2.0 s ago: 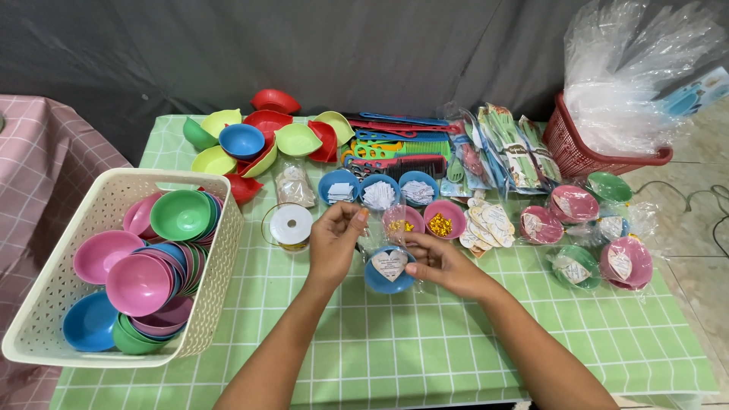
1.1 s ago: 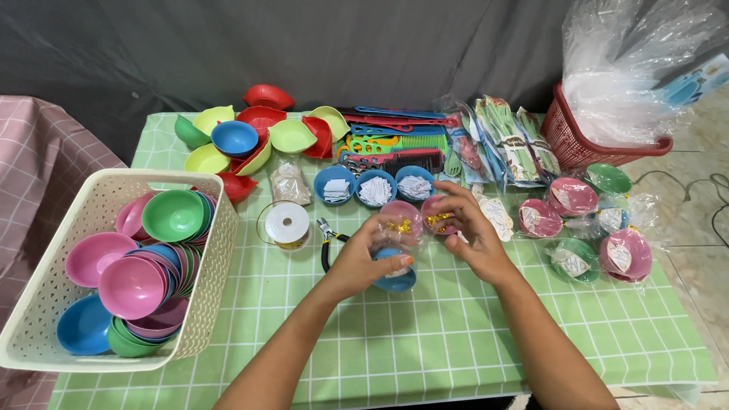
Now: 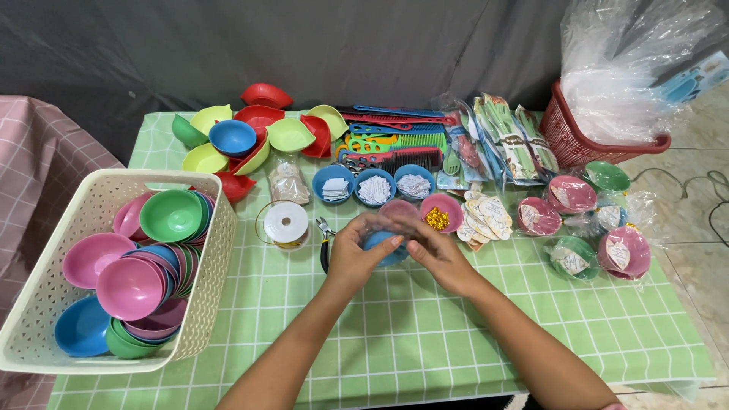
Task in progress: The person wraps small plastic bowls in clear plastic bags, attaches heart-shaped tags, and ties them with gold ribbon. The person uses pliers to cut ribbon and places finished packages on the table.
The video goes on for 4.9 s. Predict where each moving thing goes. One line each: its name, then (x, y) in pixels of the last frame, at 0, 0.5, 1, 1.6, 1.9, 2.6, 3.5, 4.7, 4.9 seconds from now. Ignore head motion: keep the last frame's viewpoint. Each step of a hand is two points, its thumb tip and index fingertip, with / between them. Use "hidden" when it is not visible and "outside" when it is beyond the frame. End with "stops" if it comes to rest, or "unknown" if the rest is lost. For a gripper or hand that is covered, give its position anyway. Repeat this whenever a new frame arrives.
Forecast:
blue bowl in clear bag with heart tag: (386, 247) (389, 255) (394, 258) (401, 268) (400, 266) (397, 273) (401, 276) (401, 271) (401, 270)
left hand: (401, 241)/(390, 222) (404, 241)/(395, 230) (405, 239)/(401, 233) (409, 245)/(393, 229) (406, 246)/(406, 241) (405, 246)/(406, 243) (414, 252)/(403, 223) (405, 246)/(402, 240) (405, 243)/(404, 242)
right hand: (403, 240)/(391, 213) (401, 242)/(386, 227) (408, 237)/(388, 235) (418, 234)/(396, 236) (415, 240)/(399, 238) (403, 255)/(385, 249) (406, 248)/(398, 259) (404, 251)/(390, 246) (398, 253)/(393, 255)

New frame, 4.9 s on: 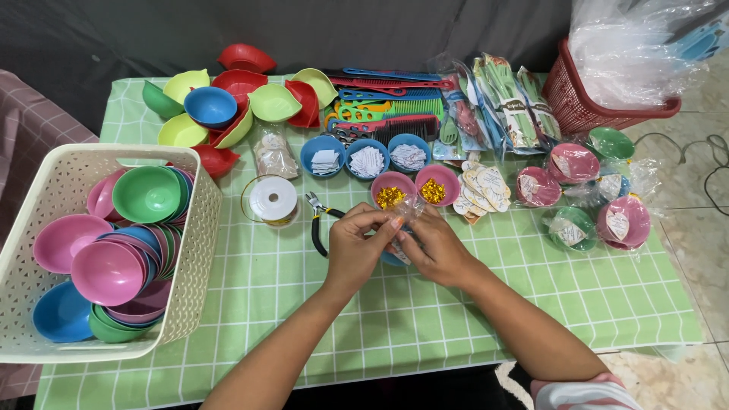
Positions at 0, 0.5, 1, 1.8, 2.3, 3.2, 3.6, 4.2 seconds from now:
blue bowl in clear bag with heart tag: (396, 247) (398, 257) (398, 249) (398, 249) (399, 270) (395, 277) (403, 255) (406, 254)
left hand: (400, 219)/(399, 217) (379, 203)/(380, 198) (399, 223)/(400, 216) (387, 224)/(400, 209) (394, 222)/(403, 222) (399, 229)/(401, 219) (401, 227)/(384, 195) (405, 232)/(410, 218)
right hand: (392, 230)/(387, 231) (394, 222)/(395, 244) (407, 223)/(399, 231) (395, 230)/(392, 233) (398, 246)/(406, 260) (388, 257)/(402, 266) (413, 226)/(386, 219) (409, 220)/(385, 196)

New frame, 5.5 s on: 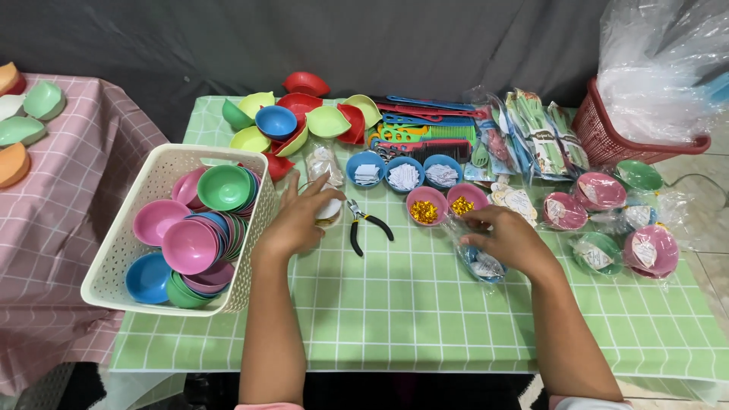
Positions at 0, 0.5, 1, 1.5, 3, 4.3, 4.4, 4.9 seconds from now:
white spool of gold ribbon: (326, 208) (324, 210) (321, 207) (312, 216) (306, 214) (334, 224) (327, 221) (322, 221)
left hand: (318, 237)/(341, 203) (330, 223)/(337, 194) (328, 224)/(333, 195) (321, 206)/(310, 197) (301, 232)/(312, 193) (352, 252)/(350, 206) (356, 242)/(321, 197) (321, 244)/(326, 201)
right hand: (465, 243)/(462, 222) (398, 269)/(390, 257) (343, 218)/(338, 205) (364, 211)/(355, 187) (397, 195)/(393, 168) (401, 193)/(400, 165) (400, 193)/(400, 164) (390, 199)/(387, 169)

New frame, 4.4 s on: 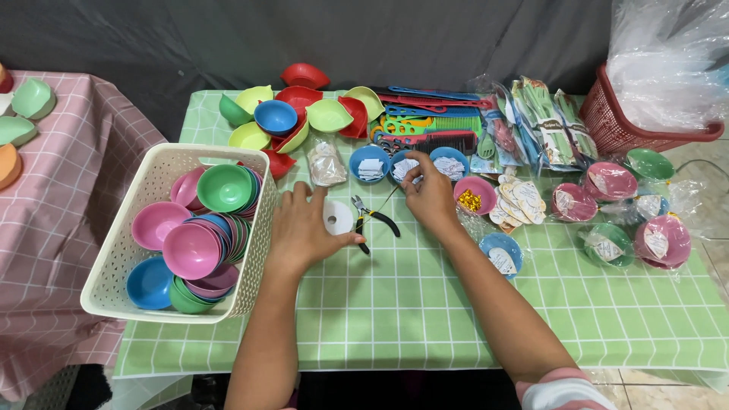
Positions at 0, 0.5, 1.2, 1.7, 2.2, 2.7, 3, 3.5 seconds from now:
left hand: (363, 240)/(324, 195) (326, 243)/(330, 199) (352, 239)/(324, 203) (344, 262)/(348, 211) (336, 248)/(334, 206) (347, 252)/(347, 205) (323, 224)/(333, 193) (344, 222)/(345, 209)
right hand: (406, 188)/(404, 158) (395, 194)/(392, 164) (396, 192)/(395, 161) (382, 203)/(379, 171) (376, 207)/(373, 172) (376, 206)/(376, 170) (371, 205)/(372, 169) (376, 200)/(377, 163)

